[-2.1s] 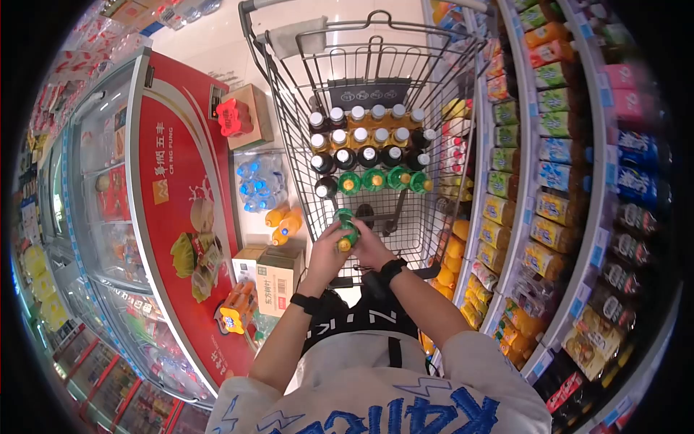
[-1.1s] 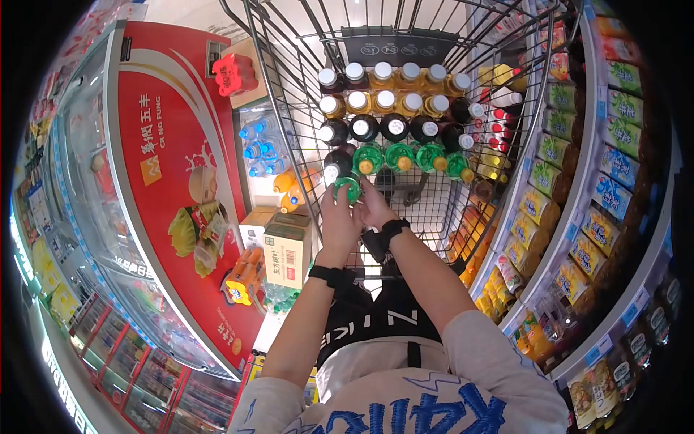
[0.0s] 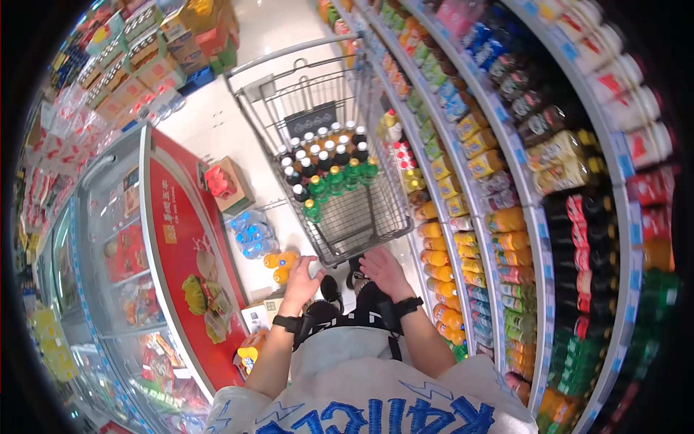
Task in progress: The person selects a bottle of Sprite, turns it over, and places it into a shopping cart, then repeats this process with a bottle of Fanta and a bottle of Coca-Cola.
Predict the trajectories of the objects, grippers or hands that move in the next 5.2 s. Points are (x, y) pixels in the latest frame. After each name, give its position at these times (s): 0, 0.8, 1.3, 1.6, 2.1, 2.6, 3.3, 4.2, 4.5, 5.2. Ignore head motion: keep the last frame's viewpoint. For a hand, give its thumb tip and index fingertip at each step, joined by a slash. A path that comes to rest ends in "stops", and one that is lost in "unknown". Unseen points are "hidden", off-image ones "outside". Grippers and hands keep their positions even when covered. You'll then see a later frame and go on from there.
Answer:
green Sprite bottle: hidden hidden hidden hidden hidden (660, 312) (594, 312) (600, 317) (604, 311) (607, 315)
left hand: (323, 271)/(316, 259) (535, 319)/(542, 304) (645, 320)/(657, 306) (653, 312)/(668, 291) (648, 316)/(668, 294) (643, 346)/(657, 329) (572, 346)/(589, 321) (602, 325)/(601, 294) (605, 324)/(603, 291) (607, 332)/(608, 303)
right hand: (383, 247)/(373, 250) (546, 326)/(540, 313) (641, 345)/(650, 338) unknown

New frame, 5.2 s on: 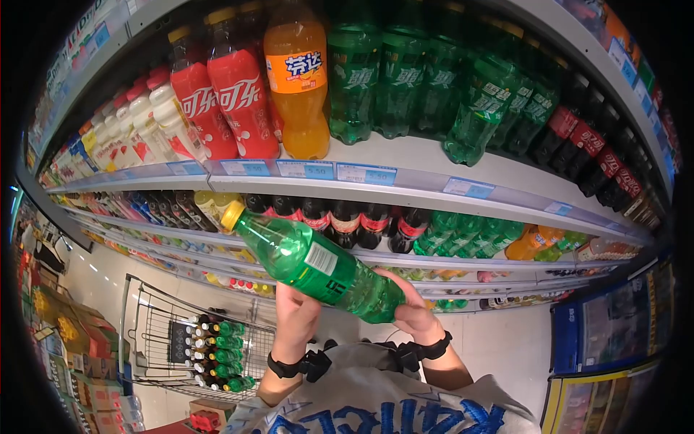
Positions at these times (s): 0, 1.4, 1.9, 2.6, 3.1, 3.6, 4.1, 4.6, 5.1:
green Sprite bottle: (317, 266) (330, 267) (327, 273) (325, 268) (325, 261) (323, 258) (311, 271) (320, 267) (329, 284)
left hand: (302, 304)/(304, 257) (325, 293)/(324, 256) (324, 302)/(322, 259) (302, 298)/(306, 252) (310, 281)/(312, 245) (301, 294)/(291, 248) (291, 295)/(296, 253) (303, 284)/(300, 243) (310, 308)/(317, 252)
right hand: (396, 309)/(375, 267) (421, 296)/(380, 268) (427, 269)/(368, 286) (417, 273)/(363, 280) (389, 319)/(365, 274) (389, 306)/(351, 283) (379, 321)/(351, 289) (358, 333)/(359, 276) (342, 338)/(338, 289)

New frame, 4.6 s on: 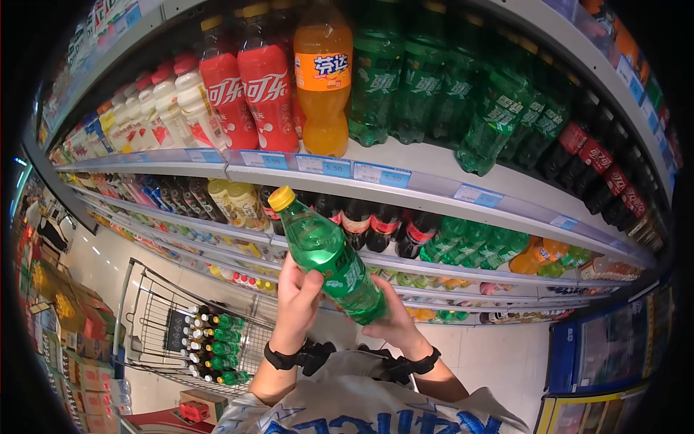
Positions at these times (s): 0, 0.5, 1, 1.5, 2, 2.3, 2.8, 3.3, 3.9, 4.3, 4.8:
green Sprite bottle: (331, 260) (338, 276) (360, 307) (351, 309) (357, 293) (360, 295) (322, 313) (260, 378) (221, 401) (212, 374) (212, 363)
left hand: (314, 274)/(313, 236) (318, 299)/(329, 246) (347, 337)/(356, 268) (315, 271)/(321, 244) (322, 279)/(347, 277) (317, 279)/(340, 274) (276, 312)/(258, 295) (217, 383)/(222, 373) (222, 407)/(211, 397) (221, 381)/(211, 372) (219, 365)/(213, 363)
right hand: (361, 330)/(367, 275) (345, 334)/(345, 286) (348, 335)/(348, 296) (381, 384)/(384, 309) (372, 349)/(380, 272) (375, 332)/(378, 272) (364, 315)/(350, 306) (290, 361)/(283, 361) (224, 382)/(221, 391) (222, 363)/(227, 371) (226, 357)/(228, 362)

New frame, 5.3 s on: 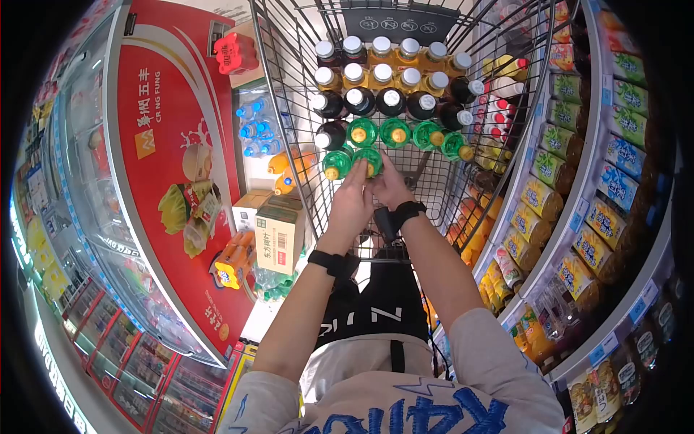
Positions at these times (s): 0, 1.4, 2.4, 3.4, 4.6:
green Sprite bottle: (368, 163) (390, 82) stops
metal shopping cart: (393, 114) (388, 139) (458, 30) (497, 46) hidden
left hand: (369, 186)/(365, 160) (329, 267)/(334, 262) (330, 184)/(331, 183) (343, 194)/(335, 156) (483, 414)/(499, 397)
right hand: (384, 151)/(370, 153) (385, 274)/(405, 252) (401, 219)/(423, 183) (447, 353)/(446, 334) outside/(497, 427)

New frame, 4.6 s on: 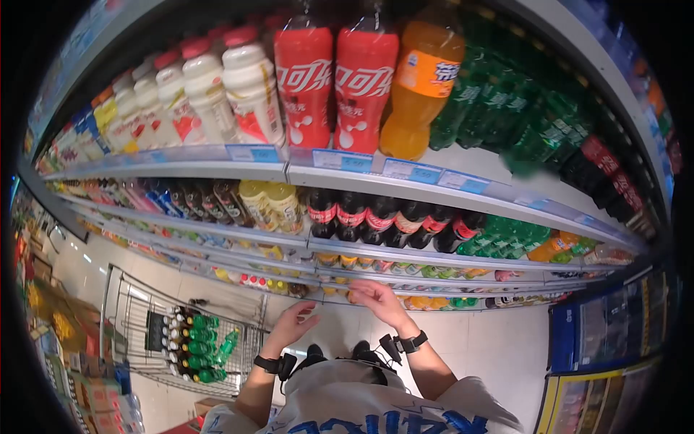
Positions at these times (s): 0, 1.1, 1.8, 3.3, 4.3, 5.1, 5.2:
orange Fanta bottle: (423, 85) (428, 69) (380, 269) (329, 280) (315, 286) (319, 280) (317, 275)
left hand: (319, 319)/(313, 304) (440, 169)/(417, 107) (434, 320)/(363, 187) (285, 286)/(316, 259) (307, 304)/(321, 255) (276, 288)/(317, 245) (270, 286)/(316, 245)
right hand: (356, 296)/(351, 285) (403, 131)/(438, 119) (421, 228)/(447, 182) (416, 317)/(358, 308) (393, 323)/(362, 295) (397, 329)/(362, 299) (388, 334)/(366, 293)

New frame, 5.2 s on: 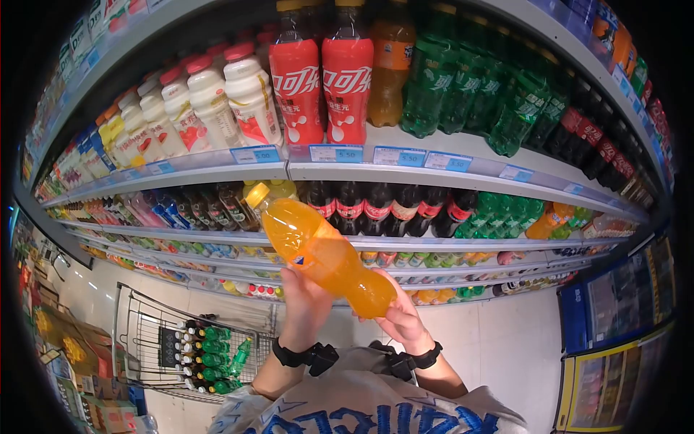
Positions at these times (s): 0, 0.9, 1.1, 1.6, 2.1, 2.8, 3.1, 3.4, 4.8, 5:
orange Fanta bottle: (322, 255) (322, 261) (319, 261) (331, 253) (327, 260) (334, 252) (343, 250) (374, 266) (413, 279) (412, 279)
left hand: (280, 264)/(319, 228) (284, 264)/(322, 232) (277, 262)/(318, 230) (277, 268)/(316, 234) (276, 261)/(318, 229) (296, 258)/(331, 231) (309, 255)/(330, 229) (360, 286)/(353, 244) (377, 256)/(380, 237) (378, 257)/(380, 242)
right hand: (394, 308)/(369, 273) (380, 317)/(374, 273) (395, 308)/(365, 280) (410, 303)/(374, 278) (416, 284)/(361, 284) (411, 295)/(364, 289) (409, 291)/(364, 288) (404, 270)/(362, 279) (422, 323)/(421, 311) (422, 315)/(422, 304)

